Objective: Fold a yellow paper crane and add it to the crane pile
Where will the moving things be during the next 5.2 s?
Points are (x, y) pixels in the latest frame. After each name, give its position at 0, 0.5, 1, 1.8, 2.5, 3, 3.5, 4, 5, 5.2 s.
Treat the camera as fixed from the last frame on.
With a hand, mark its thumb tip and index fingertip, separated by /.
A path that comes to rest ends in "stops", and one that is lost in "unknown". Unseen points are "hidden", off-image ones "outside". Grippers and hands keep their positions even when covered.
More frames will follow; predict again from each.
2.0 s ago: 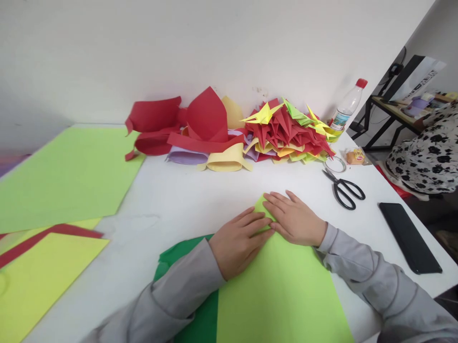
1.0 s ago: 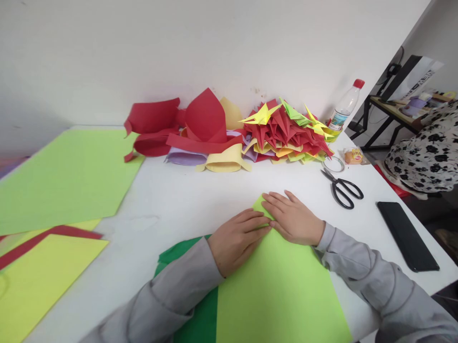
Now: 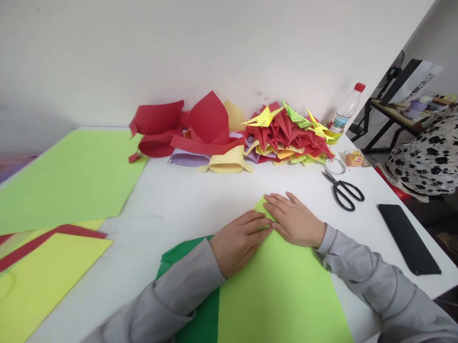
left hand: (261, 238)/(276, 232) (262, 238)/(272, 237) (263, 237)/(276, 231) (264, 238)/(276, 230) (263, 236)/(275, 231) (264, 235)/(276, 232) (262, 235)/(273, 232) (259, 239)/(270, 237) (259, 218)/(265, 202) (261, 220)/(264, 203)
right hand: (271, 224)/(263, 206) (262, 225)/(261, 200) (263, 221)/(266, 194) (267, 225)/(269, 195) (303, 246)/(299, 215) (293, 231)/(285, 218) (285, 228)/(265, 229) (281, 232)/(267, 231) (274, 235)/(269, 231) (273, 235)/(269, 231)

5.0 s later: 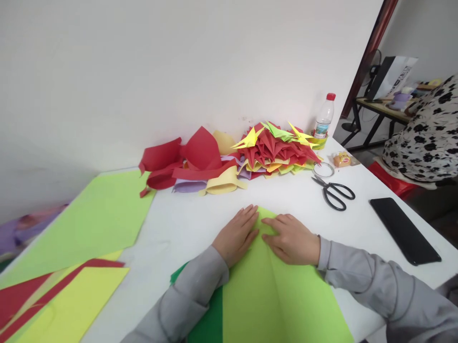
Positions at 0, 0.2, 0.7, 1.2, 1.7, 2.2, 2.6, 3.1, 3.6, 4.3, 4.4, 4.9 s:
light green paper sheet with folded pointed tip: (276, 286) (275, 286) (276, 289) (275, 290) (276, 289) (275, 290) (275, 289) (274, 290) (274, 289) (273, 278) stops
left hand: (256, 230)/(261, 214) (258, 232)/(261, 215) (261, 235)/(263, 215) (260, 234)/(265, 216) (261, 235)/(261, 213) (261, 235)/(261, 214) (256, 244)/(258, 221) (237, 264)/(246, 251) (220, 267)/(227, 275) (249, 218)/(261, 205) (251, 219)/(263, 204) (253, 220)/(263, 207)
right hand: (270, 244)/(266, 241) (268, 244)/(266, 241) (268, 243)/(267, 242) (271, 244)/(261, 240) (269, 244)/(262, 241) (269, 244)/(263, 241) (269, 244)/(262, 240) (270, 244)/(262, 241) (270, 245)/(262, 241) (268, 235)/(262, 230) (268, 235)/(262, 231) (268, 235)/(260, 225)

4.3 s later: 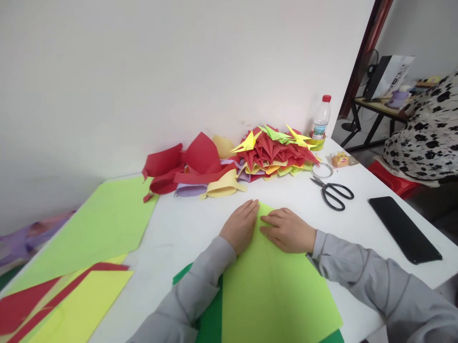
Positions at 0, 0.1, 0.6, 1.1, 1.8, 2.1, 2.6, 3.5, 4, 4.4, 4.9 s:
left hand: (250, 220)/(261, 207) (251, 220)/(262, 205) (253, 221)/(263, 209) (258, 225)/(263, 209) (258, 224)/(262, 210) (256, 225)/(260, 212) (256, 226)/(259, 212) (252, 230)/(253, 221) (229, 248)/(240, 242) (219, 257)/(228, 257) (263, 232)/(264, 218)

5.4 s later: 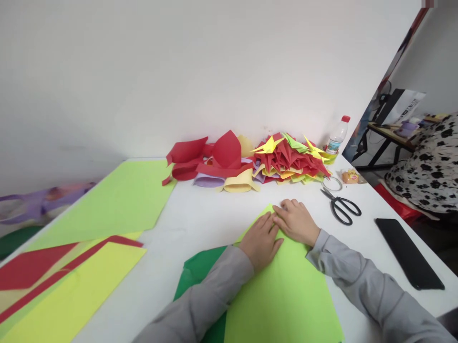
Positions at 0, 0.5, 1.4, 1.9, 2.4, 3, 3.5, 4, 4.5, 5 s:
right hand: (274, 218)/(273, 208) (269, 212)/(271, 202) (267, 214)/(270, 204) (268, 214)/(272, 205) (267, 217)/(270, 205) (269, 212)/(270, 205) (267, 214)/(270, 205) (267, 215)/(274, 208) (269, 216)/(276, 212) (274, 220)/(281, 216)

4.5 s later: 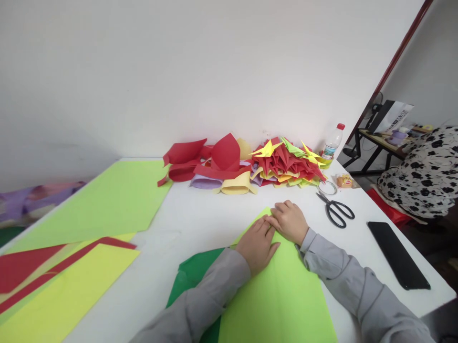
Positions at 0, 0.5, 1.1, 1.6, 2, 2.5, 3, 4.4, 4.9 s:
left hand: (278, 243)/(276, 225) (279, 242)/(276, 224) (277, 243)/(275, 224) (277, 244)/(275, 225) (277, 243)/(275, 224) (277, 242)/(276, 224) (275, 240)/(276, 230) (259, 221)/(269, 214) (255, 222)/(265, 216)
right hand: (266, 219)/(273, 215) (270, 222)/(277, 218) (283, 228)/(288, 227) (297, 231)/(297, 235) (303, 232)/(301, 238) (291, 225)/(287, 221) (272, 223)/(267, 215) (269, 226)/(266, 217) (269, 226)/(265, 216)

